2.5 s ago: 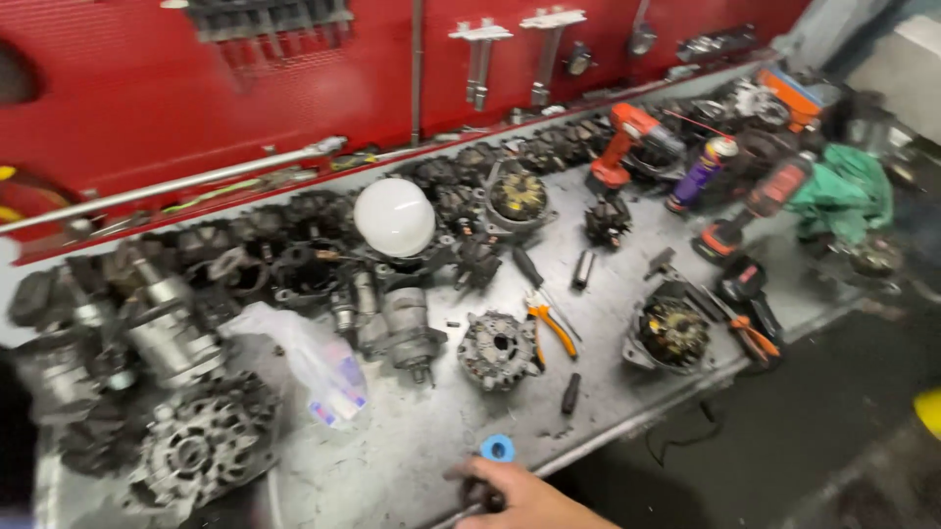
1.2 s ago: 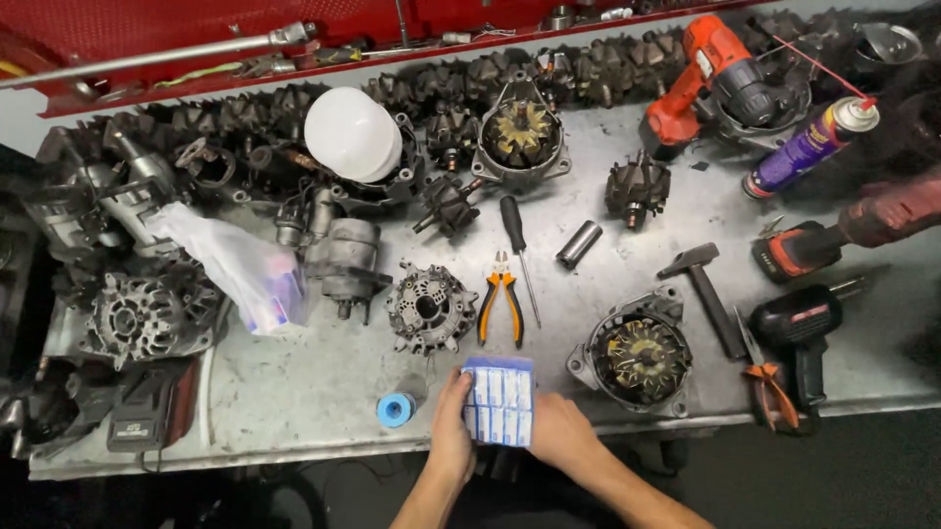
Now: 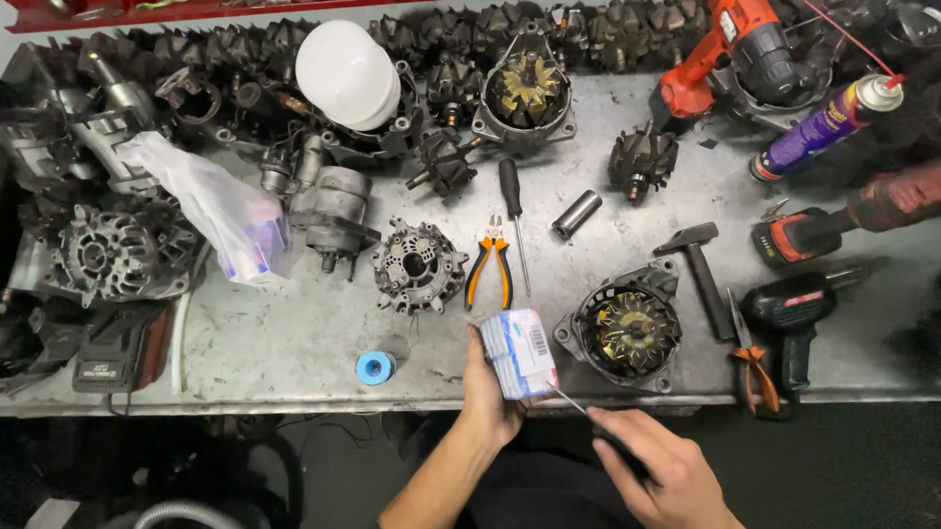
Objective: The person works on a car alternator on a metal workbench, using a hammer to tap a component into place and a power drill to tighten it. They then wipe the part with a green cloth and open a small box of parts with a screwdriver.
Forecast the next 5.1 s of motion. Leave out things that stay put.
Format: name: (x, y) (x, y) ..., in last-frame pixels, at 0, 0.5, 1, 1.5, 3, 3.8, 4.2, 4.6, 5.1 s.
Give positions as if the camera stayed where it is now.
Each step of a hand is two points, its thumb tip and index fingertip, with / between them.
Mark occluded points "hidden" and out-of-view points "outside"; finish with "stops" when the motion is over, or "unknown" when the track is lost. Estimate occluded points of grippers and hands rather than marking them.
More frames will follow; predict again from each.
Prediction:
black-handled screwdriver: (600, 426) (596, 419) (563, 401) (604, 390) (614, 360) (617, 365) (618, 366) (622, 370) (588, 411)
shrink-wrapped pack of small boxes: (518, 354) (524, 357) (502, 353) (521, 395) (554, 365) (555, 368) (557, 369) (559, 371) (532, 372)
left hand: (469, 330)/(523, 330) (471, 342)/(519, 342) (447, 345)/(494, 328) (473, 361)/(521, 353) (501, 344)/(540, 317) (503, 344)/(543, 319) (503, 347)/(543, 322) (506, 347)/(545, 324) (506, 367)/(513, 323)
right hand: (602, 454)/(593, 415) (602, 447)/(591, 404) (578, 440)/(567, 400) (570, 425)/(600, 374) (573, 407)/(600, 345) (574, 410)/(601, 348) (573, 413)/(604, 351) (578, 413)/(606, 360) (567, 429)/(574, 395)

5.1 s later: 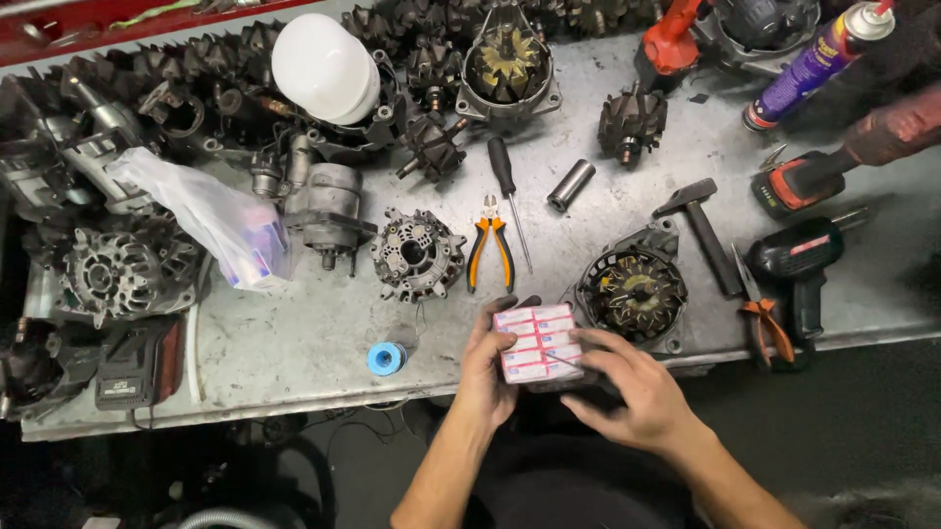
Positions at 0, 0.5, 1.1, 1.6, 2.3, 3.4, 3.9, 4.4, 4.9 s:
black-handled screwdriver: (595, 375) (582, 368) (562, 372) (566, 367) (572, 355) (559, 352) (549, 351) (726, 252) (529, 306)
shrink-wrapped pack of small boxes: (537, 344) (533, 343) (523, 332) (530, 333) (537, 328) (515, 331) (517, 328) (535, 396) (512, 330)
left hand: (511, 341)/(514, 298) (518, 355)/(498, 298) (519, 350)/(493, 310) (517, 349)/(499, 315) (526, 350)/(513, 317) (513, 336)/(488, 309) (527, 347)/(493, 309) (537, 403)/(513, 371) (517, 328)/(505, 301)
right hand: (576, 395)/(580, 361) (584, 394)/(571, 359) (561, 384)/(552, 361) (561, 377)/(558, 354) (567, 368)/(569, 343) (560, 369)/(549, 340) (562, 355)/(548, 339) (732, 250)/(731, 214) (523, 321)/(522, 293)

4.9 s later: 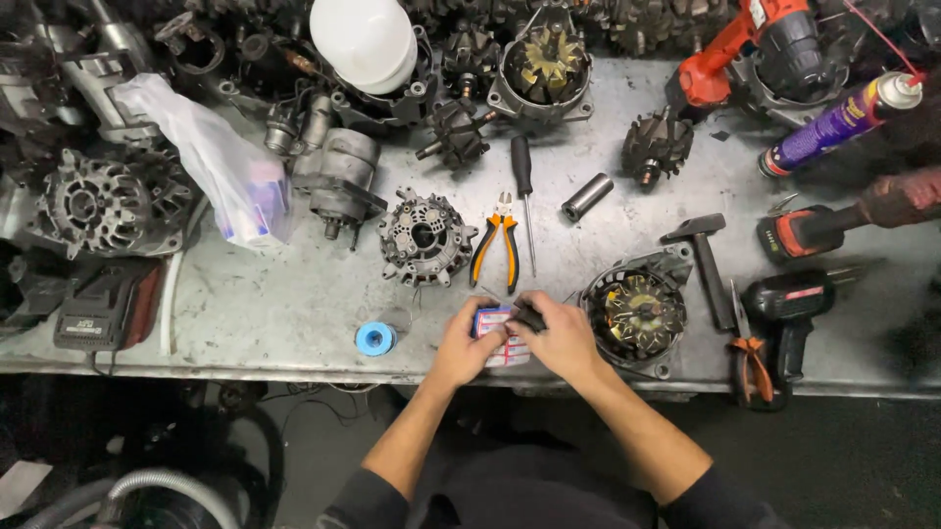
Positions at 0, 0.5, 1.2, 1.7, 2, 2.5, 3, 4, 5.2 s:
black-handled screwdriver: (523, 314) (516, 302) (508, 318) (515, 330) (523, 341) (532, 337) (548, 356) (542, 350) (564, 355)
left hand: (506, 334)/(499, 305) (495, 313)/(488, 299) (511, 368)/(497, 317) (500, 374)/(500, 326) (500, 379)/(504, 334) (494, 376)/(506, 334) (496, 372)/(494, 345) (516, 393)/(513, 343) (522, 372)/(521, 367)
right hand: (514, 328)/(520, 301) (520, 319)/(522, 301) (518, 332)/(517, 315) (534, 340)/(519, 320) (527, 357)/(526, 334) (526, 358)/(531, 334) (538, 375)/(545, 355) (539, 365)/(535, 340) (551, 365)/(556, 350)

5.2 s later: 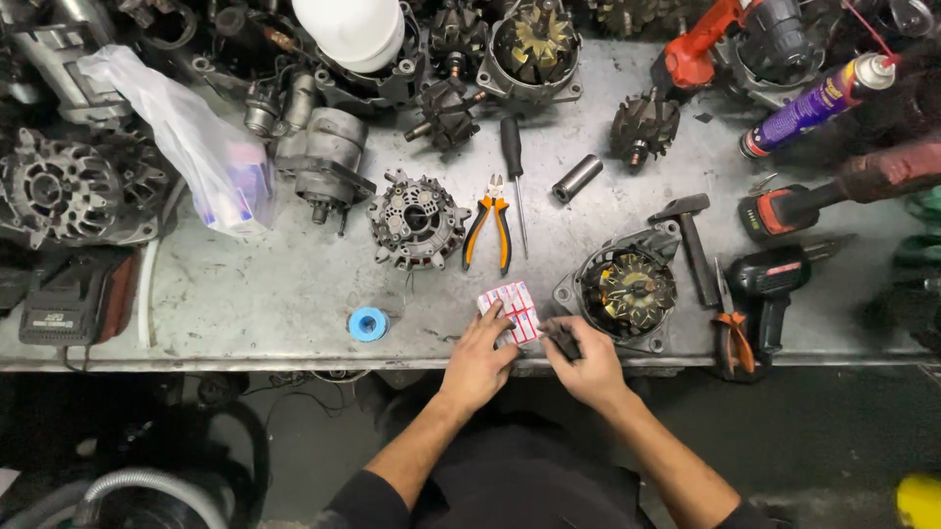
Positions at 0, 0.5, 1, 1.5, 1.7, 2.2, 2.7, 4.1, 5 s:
black-handled screwdriver: (557, 336) (522, 325) (520, 325) (525, 332) (526, 340) (529, 344) (532, 349) hidden (607, 346)
shrink-wrapped pack of small boxes: (509, 313) (506, 311) (507, 313) (505, 314) (505, 315) (503, 313) (512, 315) (271, 288) (305, 275)
small blue, red and white bearing box: hidden hidden hidden hidden hidden (525, 325) (527, 328) (216, 355) (535, 274)
left hand: (515, 355)/(513, 350) (513, 354)/(509, 353) (513, 354)/(509, 349) (515, 348)/(516, 340) (513, 350)/(514, 346) (514, 350)/(512, 342) (532, 359)/(524, 313) (190, 341)/(244, 321) (514, 248)/(534, 265)
right hand: (544, 347)/(549, 333) (542, 349)/(530, 320) (538, 350)/(529, 317) (533, 358)/(534, 327) (535, 353)/(532, 332) (527, 353)/(526, 341) (532, 359)/(540, 359) (297, 321)/(275, 257) (600, 366)/(601, 334)

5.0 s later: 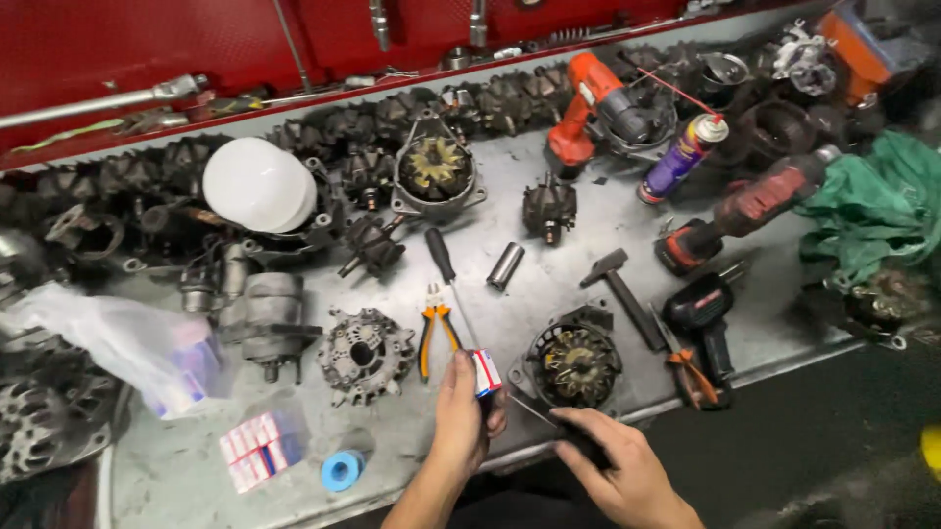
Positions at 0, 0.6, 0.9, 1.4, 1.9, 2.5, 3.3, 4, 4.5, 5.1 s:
black-handled screwdriver: (563, 428) (611, 420) (617, 422) (612, 420) (618, 422) (611, 431) (593, 422) (826, 326) (590, 391) (635, 389)
small blue, red and white bearing box: (484, 372) (541, 373) (544, 375) (542, 377) (539, 386) (574, 405) (536, 420) (499, 439) (551, 370) (591, 378)
left hand: (457, 354)/(480, 363) (522, 352)/(536, 361) (526, 351)/(539, 361) (525, 354)/(539, 362) (534, 367)/(537, 373) (581, 441)/(577, 375) (547, 456)/(555, 386) (520, 440)/(517, 409) (526, 362)/(547, 338) (571, 374)/(578, 359)
right hand: (562, 450)/(555, 416) (614, 440)/(601, 412) (622, 438)/(606, 417) (618, 437)/(603, 413) (622, 434)/(610, 414) (617, 421)/(595, 419) (601, 439)/(593, 418) (790, 334)/(810, 318) (554, 420)/(571, 373) (586, 413)/(624, 357)

